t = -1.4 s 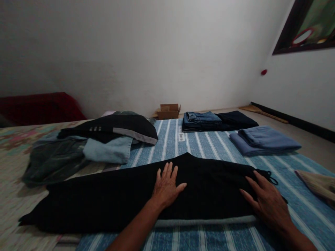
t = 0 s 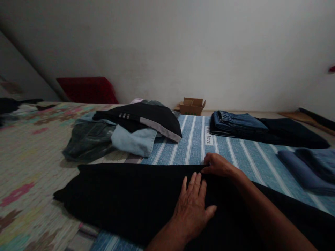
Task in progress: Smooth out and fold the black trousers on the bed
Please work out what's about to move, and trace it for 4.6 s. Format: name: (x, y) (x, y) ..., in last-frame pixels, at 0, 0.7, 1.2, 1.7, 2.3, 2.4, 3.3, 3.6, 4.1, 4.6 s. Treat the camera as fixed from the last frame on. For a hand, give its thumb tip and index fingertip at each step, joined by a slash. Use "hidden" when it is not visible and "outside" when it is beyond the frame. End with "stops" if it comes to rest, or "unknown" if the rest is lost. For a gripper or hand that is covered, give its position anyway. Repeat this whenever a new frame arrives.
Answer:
left hand: (217, 207)/(207, 180) (217, 207)/(207, 181) (216, 208)/(207, 181) (214, 206)/(205, 185) (214, 208)/(206, 186) (214, 208)/(207, 188) (215, 208)/(208, 190) (215, 208)/(209, 188) (215, 208)/(209, 187) (215, 207)/(207, 186)
right hand: (203, 171)/(206, 169) (201, 171)/(210, 174) (202, 166)/(209, 169) (202, 167)/(208, 168) (203, 173)/(203, 174) (203, 174)/(201, 173) (197, 181)/(195, 179) (197, 181)/(191, 178) (196, 180)/(192, 176) (192, 169)/(196, 170)

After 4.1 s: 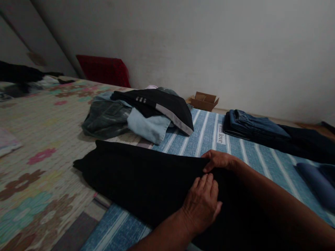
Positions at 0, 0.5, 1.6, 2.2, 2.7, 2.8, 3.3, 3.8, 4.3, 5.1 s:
left hand: (222, 204)/(218, 183) (222, 203)/(216, 182) (226, 202)/(217, 179) (225, 202)/(216, 180) (225, 201)/(208, 174) stops
right hand: (206, 174)/(201, 170) (202, 163)/(206, 165) (210, 163)/(205, 162) (208, 159)/(206, 162) (205, 161)/(206, 164) (206, 160)/(207, 163) (219, 164)/(217, 167) (218, 162)/(219, 164) (224, 170)/(232, 169) (223, 163)/(224, 163)

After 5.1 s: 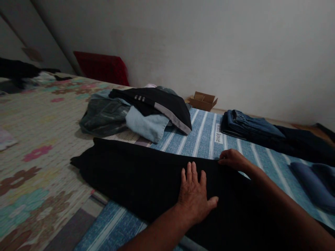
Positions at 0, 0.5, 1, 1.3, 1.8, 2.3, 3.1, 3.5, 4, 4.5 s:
left hand: (219, 198)/(204, 171) (217, 199)/(202, 172) (197, 186)/(182, 163) (196, 185)/(183, 163) (198, 189)/(183, 163) (199, 190)/(183, 165) (199, 190)/(186, 168) stops
right hand: (220, 162)/(221, 162) (202, 173)/(198, 165) (199, 179)/(197, 165) (200, 182)/(196, 170) (178, 157)/(177, 157) (178, 160)/(178, 161) (172, 163)/(178, 162) (171, 163)/(177, 161) (173, 162)/(177, 159) (184, 157)/(179, 161)

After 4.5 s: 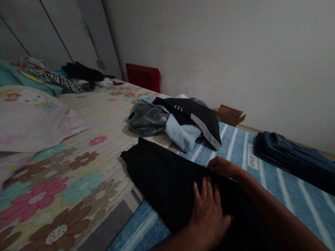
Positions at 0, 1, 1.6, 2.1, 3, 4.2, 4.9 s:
black trousers with grey side stripe: (229, 222) (228, 221) (226, 220) (225, 219) (223, 216) (220, 215) (216, 214)
right hand: (214, 171)/(209, 174) (214, 171)/(211, 174) (213, 171)/(211, 175) (216, 178)/(219, 179) (222, 181)/(227, 182) (229, 181)/(240, 187) (239, 181)/(248, 189)

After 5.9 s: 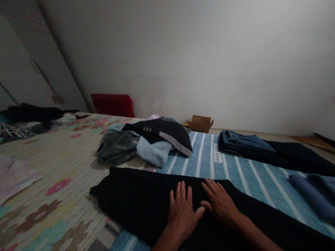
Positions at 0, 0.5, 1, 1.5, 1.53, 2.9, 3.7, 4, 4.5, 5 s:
black trousers with grey side stripe: (197, 217) (198, 212) (199, 210) (197, 209) (198, 209) (203, 211) (210, 204) (213, 198) (213, 203) (210, 211)
left hand: (202, 207)/(190, 187) (190, 198)/(178, 181) (183, 194)/(169, 180) (174, 191)/(161, 178) (173, 191)/(159, 178) (195, 190)/(189, 178) (232, 174)/(230, 172) (231, 172)/(228, 168) (231, 172)/(229, 168) (245, 183)/(241, 176)

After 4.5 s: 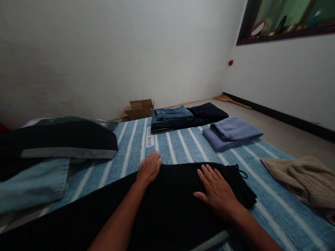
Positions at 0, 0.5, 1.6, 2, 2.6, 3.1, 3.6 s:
black trousers with grey side stripe: (139, 209) (135, 221) (136, 223) (139, 223) (137, 223) (138, 223) (141, 222)
left hand: (160, 160)/(160, 155) (168, 165)/(167, 159) (185, 190)/(180, 171) (185, 190)/(180, 171) (192, 204)/(180, 178) (182, 196)/(167, 175) (173, 201)/(158, 181)
right hand: (193, 193)/(198, 172) (193, 196)/(198, 174) (226, 198)/(211, 193) (227, 198)/(213, 192) (226, 197)/(212, 190) (226, 199)/(214, 191) (228, 203)/(218, 190)

